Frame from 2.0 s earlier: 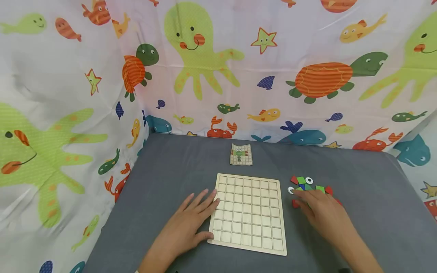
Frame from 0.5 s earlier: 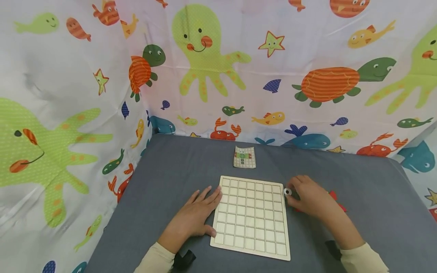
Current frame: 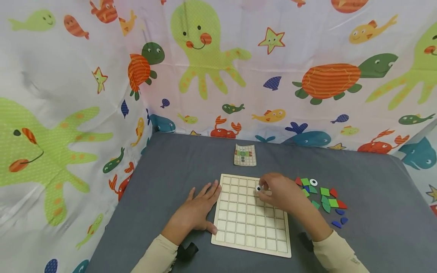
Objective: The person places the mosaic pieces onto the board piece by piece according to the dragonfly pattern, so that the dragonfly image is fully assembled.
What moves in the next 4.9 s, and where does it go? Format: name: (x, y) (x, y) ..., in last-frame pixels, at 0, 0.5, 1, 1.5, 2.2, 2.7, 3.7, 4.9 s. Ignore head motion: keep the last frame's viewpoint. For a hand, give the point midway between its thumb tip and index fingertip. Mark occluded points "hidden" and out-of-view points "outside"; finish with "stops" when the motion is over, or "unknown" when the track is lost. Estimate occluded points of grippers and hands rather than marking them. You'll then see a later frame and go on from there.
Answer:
white googly-eye disc: (259, 188) (246, 189) stops
white googly-eye disc: (313, 182) (313, 182) (313, 182) (313, 182) (313, 182) (313, 182) (311, 179) (265, 185)
right hand: (261, 190) (247, 190) (246, 192) (246, 192) (289, 180) (316, 187) (308, 180) (266, 186)

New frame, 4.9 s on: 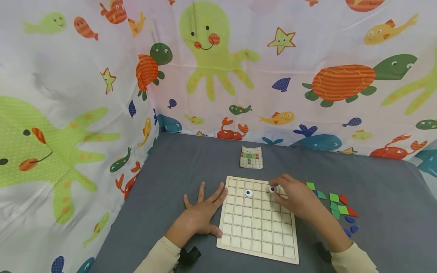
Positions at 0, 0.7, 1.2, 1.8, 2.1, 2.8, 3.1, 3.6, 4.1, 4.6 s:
white googly-eye disc: (272, 189) (259, 195) stops
right hand: (273, 190) (259, 195) (258, 195) (257, 196) (256, 195) (281, 198) (305, 200) (324, 214) (325, 214) (320, 215)

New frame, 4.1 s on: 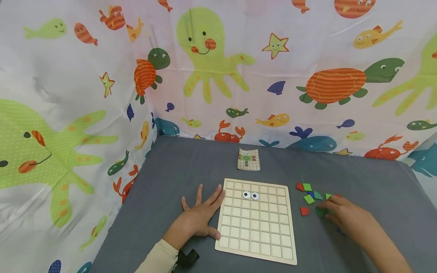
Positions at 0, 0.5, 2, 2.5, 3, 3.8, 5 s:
dark green quarter-circle tile: (321, 212) (314, 213) (248, 203) stops
right hand: (321, 214) (316, 215) (252, 205) (251, 205) (250, 205) (247, 204) (305, 199)

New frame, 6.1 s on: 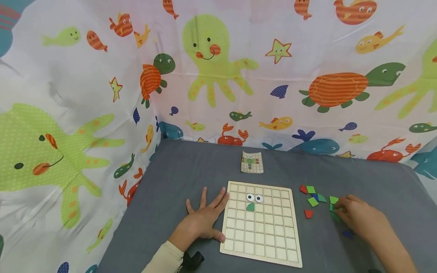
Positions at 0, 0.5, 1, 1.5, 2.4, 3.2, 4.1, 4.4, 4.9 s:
dark green quarter-circle tile: (333, 208) (327, 203) (328, 206) (290, 205) (259, 208) stops
right hand: (336, 213) (329, 207) (329, 208) (290, 208) (262, 208) (262, 211) (260, 209) (261, 207) (293, 211)

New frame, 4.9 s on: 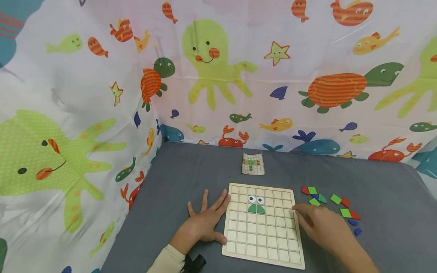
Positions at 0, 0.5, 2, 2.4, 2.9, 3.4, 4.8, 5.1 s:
dark green quarter-circle tile: (338, 219) (338, 219) (332, 212) (313, 209) (264, 211) (249, 215) stops
right hand: (294, 212) (333, 218) (335, 215) (315, 211) (267, 212) (255, 217) (253, 213) (261, 210)

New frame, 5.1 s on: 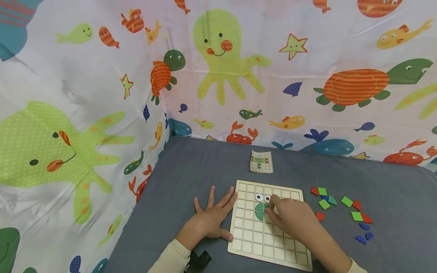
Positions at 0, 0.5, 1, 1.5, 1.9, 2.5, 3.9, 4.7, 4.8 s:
dark green quarter-circle tile: (333, 200) (333, 200) (333, 200) (333, 200) (333, 200) (334, 202) (327, 210) (276, 218) (274, 218)
right hand: (269, 210) (274, 210) (279, 209) (305, 207) (332, 205) (335, 202) (327, 211) (279, 218) (277, 218)

